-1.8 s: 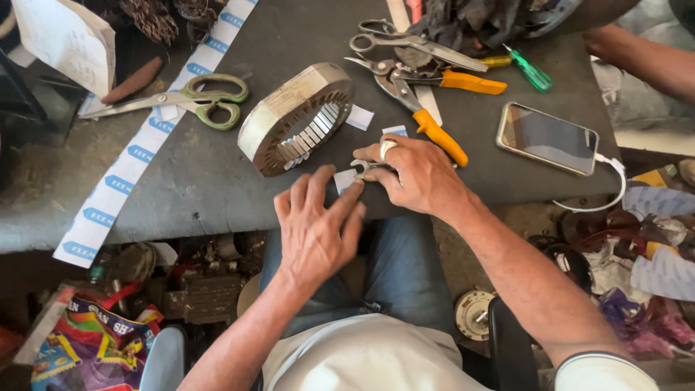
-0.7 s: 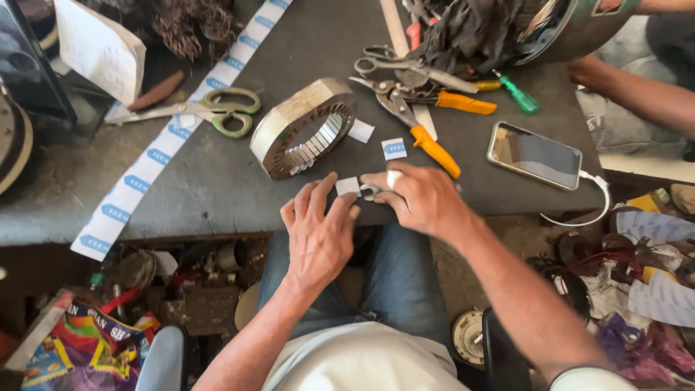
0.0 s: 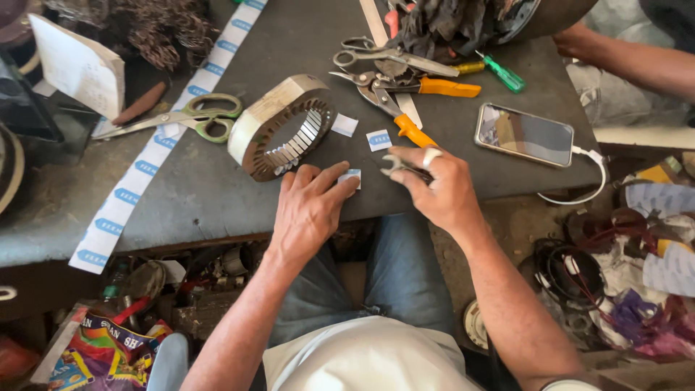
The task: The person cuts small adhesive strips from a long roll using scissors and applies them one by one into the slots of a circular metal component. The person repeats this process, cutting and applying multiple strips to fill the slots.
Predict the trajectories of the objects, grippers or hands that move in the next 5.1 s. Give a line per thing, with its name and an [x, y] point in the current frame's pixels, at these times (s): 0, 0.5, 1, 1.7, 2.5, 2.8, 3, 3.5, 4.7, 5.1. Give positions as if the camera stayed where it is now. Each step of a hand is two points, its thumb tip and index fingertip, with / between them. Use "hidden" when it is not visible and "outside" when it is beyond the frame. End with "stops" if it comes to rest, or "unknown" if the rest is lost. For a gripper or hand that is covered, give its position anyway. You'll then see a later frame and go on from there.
small steel open-end wrench: [413, 171] [369, 159] [371, 181] [429, 158] [420, 160] [399, 169] [378, 163] [365, 163] [427, 155] [388, 161]
small white and blue paper piece: [351, 179] [346, 175] [349, 174] [378, 113] stops
small white and blue paper piece: [344, 125] [344, 125] [344, 125] [341, 152] [337, 186] [338, 179] [337, 177] [341, 179] [371, 172] [352, 171]
left hand: [343, 193]/[356, 178] [342, 200]/[351, 173] [337, 190]/[340, 181] [361, 136]/[353, 109] [318, 196]/[319, 191] [335, 194]/[339, 178] [330, 193]/[343, 175] [362, 201]/[345, 171] [363, 185]/[368, 171] [344, 189]/[363, 168]
right hand: [397, 171]/[394, 146] [365, 160]/[358, 142] [369, 185]/[363, 171] [414, 163]/[417, 143] [411, 171]/[414, 150] [385, 175]/[383, 152] [364, 166]/[355, 145] [356, 160]/[345, 142] [407, 155]/[411, 131] [377, 163]/[371, 140]

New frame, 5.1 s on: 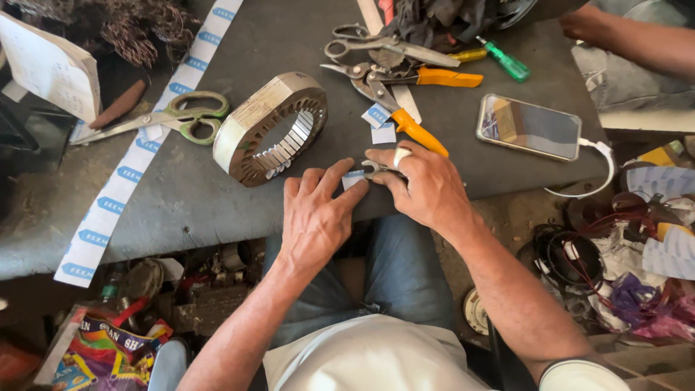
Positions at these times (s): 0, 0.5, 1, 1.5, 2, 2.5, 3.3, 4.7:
slotted metal stator ring: [270, 129] [270, 129] [270, 129] [270, 129] [270, 129] [270, 129] [270, 129] [276, 190]
small steel open-end wrench: [391, 173] [379, 175] [383, 178] [384, 112] [372, 122] stops
small white and blue paper piece: [353, 180] [356, 182] [358, 178] [359, 191] [367, 209] [351, 238] [353, 209] [299, 199]
left hand: [345, 204]/[364, 182] [380, 218]/[364, 182] [378, 221]/[357, 184] [356, 210]/[356, 191] [358, 221]/[345, 199] [339, 238]/[337, 240] [253, 133]/[208, 120] [243, 188]/[245, 183]
right hand: [379, 176]/[372, 153] [372, 167]/[364, 150] [381, 183]/[367, 164] [388, 134]/[384, 100] [383, 200]/[376, 191] [366, 238]/[361, 224] [357, 223]/[356, 200] [303, 200]/[298, 191]

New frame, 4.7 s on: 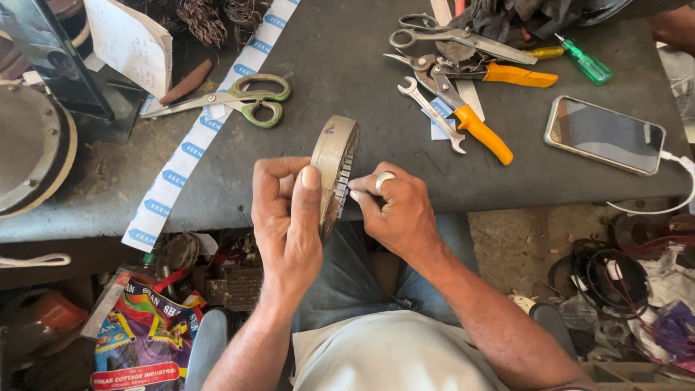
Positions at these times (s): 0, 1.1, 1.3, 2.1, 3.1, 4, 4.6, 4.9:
slotted metal stator ring: [331, 179] [337, 160] [353, 164] [362, 179] [382, 219] [380, 214] [384, 212] [384, 209]
left hand: [309, 176]/[310, 171] [328, 121]/[329, 134] [343, 135]/[342, 145] [341, 164]/[337, 160] [355, 251]/[308, 164] [340, 248]/[300, 151] [361, 278]/[333, 155] [361, 267]/[343, 153]
right hand: [356, 191]/[352, 182] [359, 202]/[367, 196] [363, 199]/[368, 194] [367, 204]/[370, 193] [373, 209]/[423, 160] [378, 204]/[426, 170] [376, 201]/[420, 164] [373, 199]/[429, 160]

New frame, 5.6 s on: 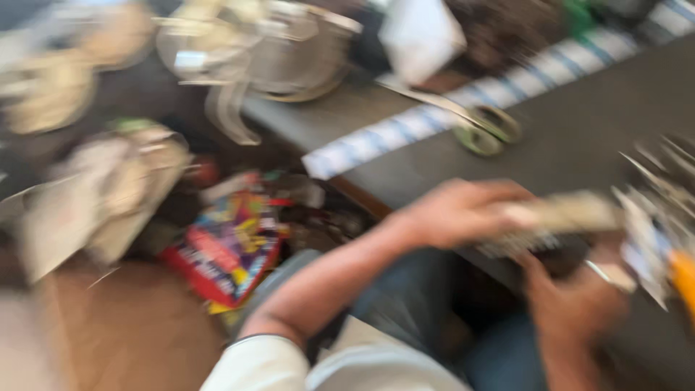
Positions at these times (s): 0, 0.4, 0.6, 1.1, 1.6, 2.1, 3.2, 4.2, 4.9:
slotted metal stator ring: [554, 226] [512, 220] [508, 223] [505, 220] [519, 212] stops
small white and blue paper piece: [624, 255] [624, 255] [624, 255] [624, 255] [619, 260] [534, 315] [492, 325] [508, 297] [506, 307]
left hand: [524, 216]/[528, 199] [511, 208]/[515, 169] [499, 210]/[499, 166] [463, 214]/[466, 183] [442, 212]/[447, 193] [477, 296]/[484, 290] [477, 311]/[476, 309] [488, 289]/[490, 279] [476, 295]/[478, 296]
right hand: [512, 250]/[599, 213] [616, 265]/[635, 244] [619, 274]/[625, 248] [604, 275]/[608, 250] [608, 278]/[606, 247] [512, 328]/[539, 286] [494, 324]/[496, 316] [507, 306]/[512, 286] [485, 337]/[523, 299]

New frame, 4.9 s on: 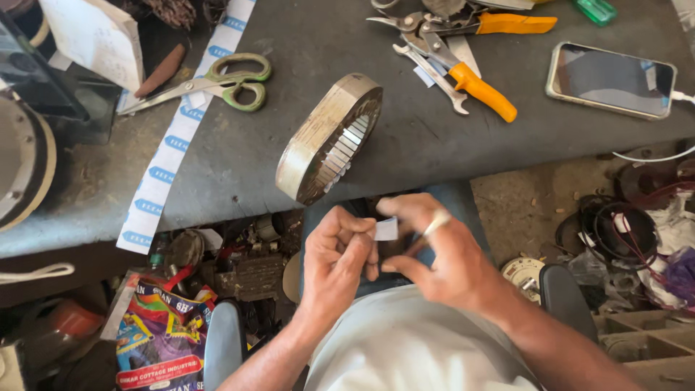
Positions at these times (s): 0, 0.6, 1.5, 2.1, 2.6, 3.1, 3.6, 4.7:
slotted metal stator ring: [329, 139] [329, 139] [336, 148] [336, 140] [339, 141] [339, 139] [344, 134] [347, 137]
small white and blue paper piece: [386, 229] [387, 200] [356, 170] [361, 169] [360, 168] hidden hidden hidden
left hand: [365, 235]/[367, 235] [334, 219]/[309, 201] [329, 159]/[312, 123] [333, 142]/[316, 110] [337, 138]/[320, 107] [335, 133]/[317, 105] [344, 133]/[324, 105] [344, 141]/[329, 113]
right hand: [395, 262]/[392, 211] [388, 211]/[389, 183] [357, 170]/[360, 162] [362, 187]/[365, 173] [366, 179]/[372, 164] [362, 168]/[360, 162] [621, 129]/[643, 35] [424, 171]/[430, 161]

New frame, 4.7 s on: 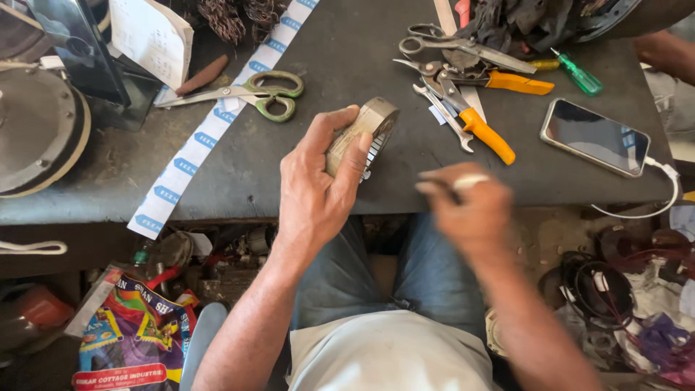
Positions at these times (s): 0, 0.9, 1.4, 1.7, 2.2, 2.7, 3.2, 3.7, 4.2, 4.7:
slotted metal stator ring: [361, 141] [355, 148] [377, 191] [377, 188] [380, 195] [372, 193] [380, 197] [361, 165] [353, 163] [356, 182]
left hand: [365, 138]/[354, 113] [363, 166]/[348, 129] [379, 250]/[310, 142] [357, 231]/[311, 129] [342, 190]/[335, 136] [336, 155]/[342, 154] [334, 152]/[342, 152] [314, 171]/[334, 139] [313, 176]/[337, 157] [302, 200]/[311, 140]
right hand: [423, 185]/[429, 176] [366, 179]/[400, 142] [372, 178]/[408, 136] [381, 185]/[405, 141] [380, 188]/[404, 151] [370, 187]/[417, 128] [379, 172]/[389, 158] [376, 178]/[391, 127] [369, 189]/[401, 149] [445, 131]/[424, 111]

